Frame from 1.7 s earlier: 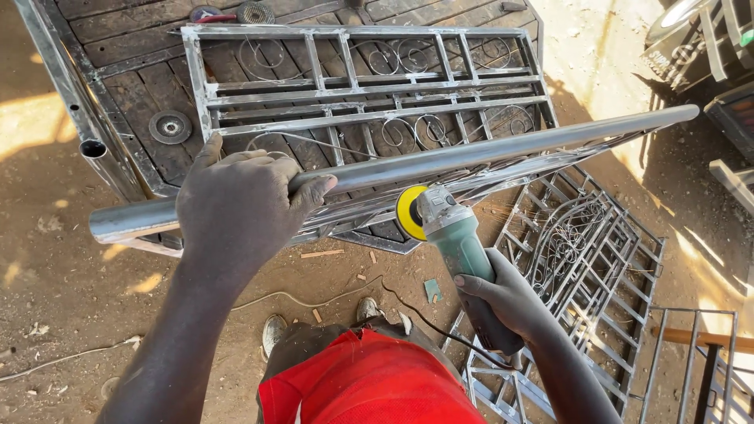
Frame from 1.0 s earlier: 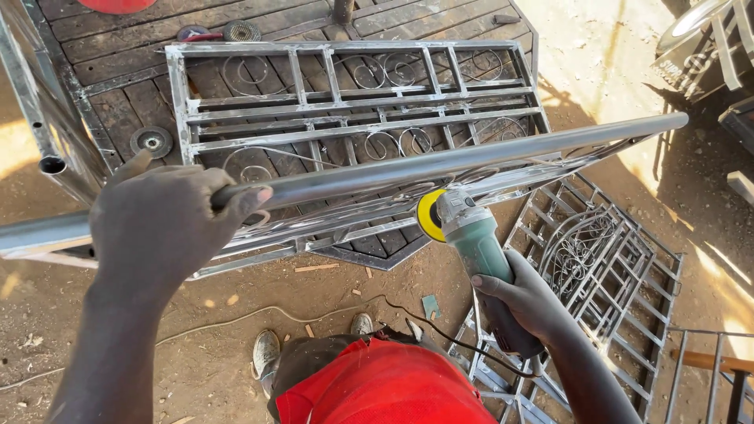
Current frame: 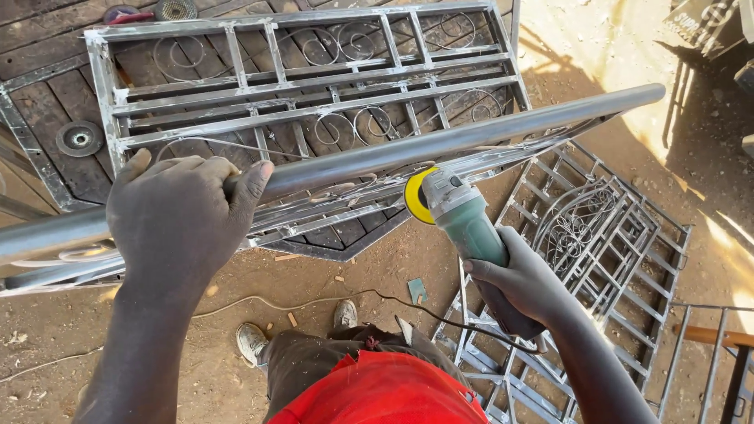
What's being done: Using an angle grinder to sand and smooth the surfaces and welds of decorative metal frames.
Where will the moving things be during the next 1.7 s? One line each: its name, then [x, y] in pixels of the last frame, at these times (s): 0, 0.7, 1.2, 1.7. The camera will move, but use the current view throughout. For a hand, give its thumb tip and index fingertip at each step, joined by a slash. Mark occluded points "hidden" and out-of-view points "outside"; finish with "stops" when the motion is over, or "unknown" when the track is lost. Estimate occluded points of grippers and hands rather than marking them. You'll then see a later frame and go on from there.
green angle grinder with yellow disc: [477, 241] [560, 219] [587, 206] [604, 192]
decorative metal railing frame with round top tube: [336, 192] [350, 194] [364, 183] [364, 182]
right hand: [467, 266]/[480, 252] [547, 234]/[553, 229] [576, 216]/[578, 215] [596, 199]/[593, 201]

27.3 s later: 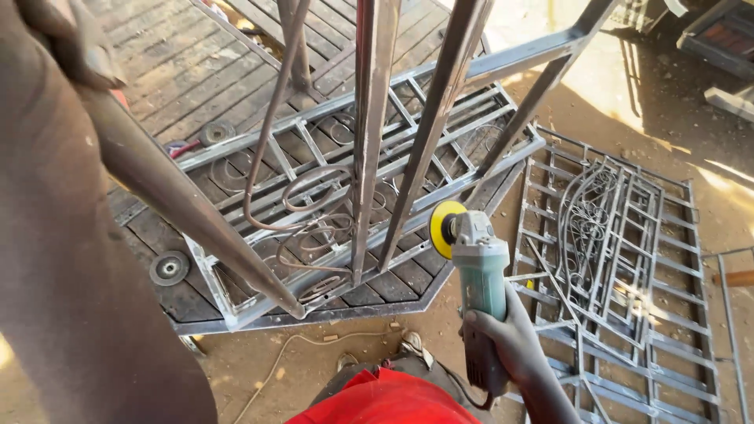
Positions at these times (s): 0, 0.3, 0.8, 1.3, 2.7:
green angle grinder with yellow disc: [481, 289] [467, 306] [485, 315] [495, 327] [596, 305]
decorative metal railing frame with round top tube: [371, 165] [361, 173] [366, 168] [371, 180] [438, 155]
left hand: outside/[48, 37] outside/[33, 33] [136, 174]/[181, 179] [214, 188]/[202, 212] [443, 96]/[425, 95]
right hand: [467, 318]/[476, 289] [459, 331]/[462, 311] [478, 340]/[473, 323] [489, 351]/[483, 338] [589, 318]/[574, 322]

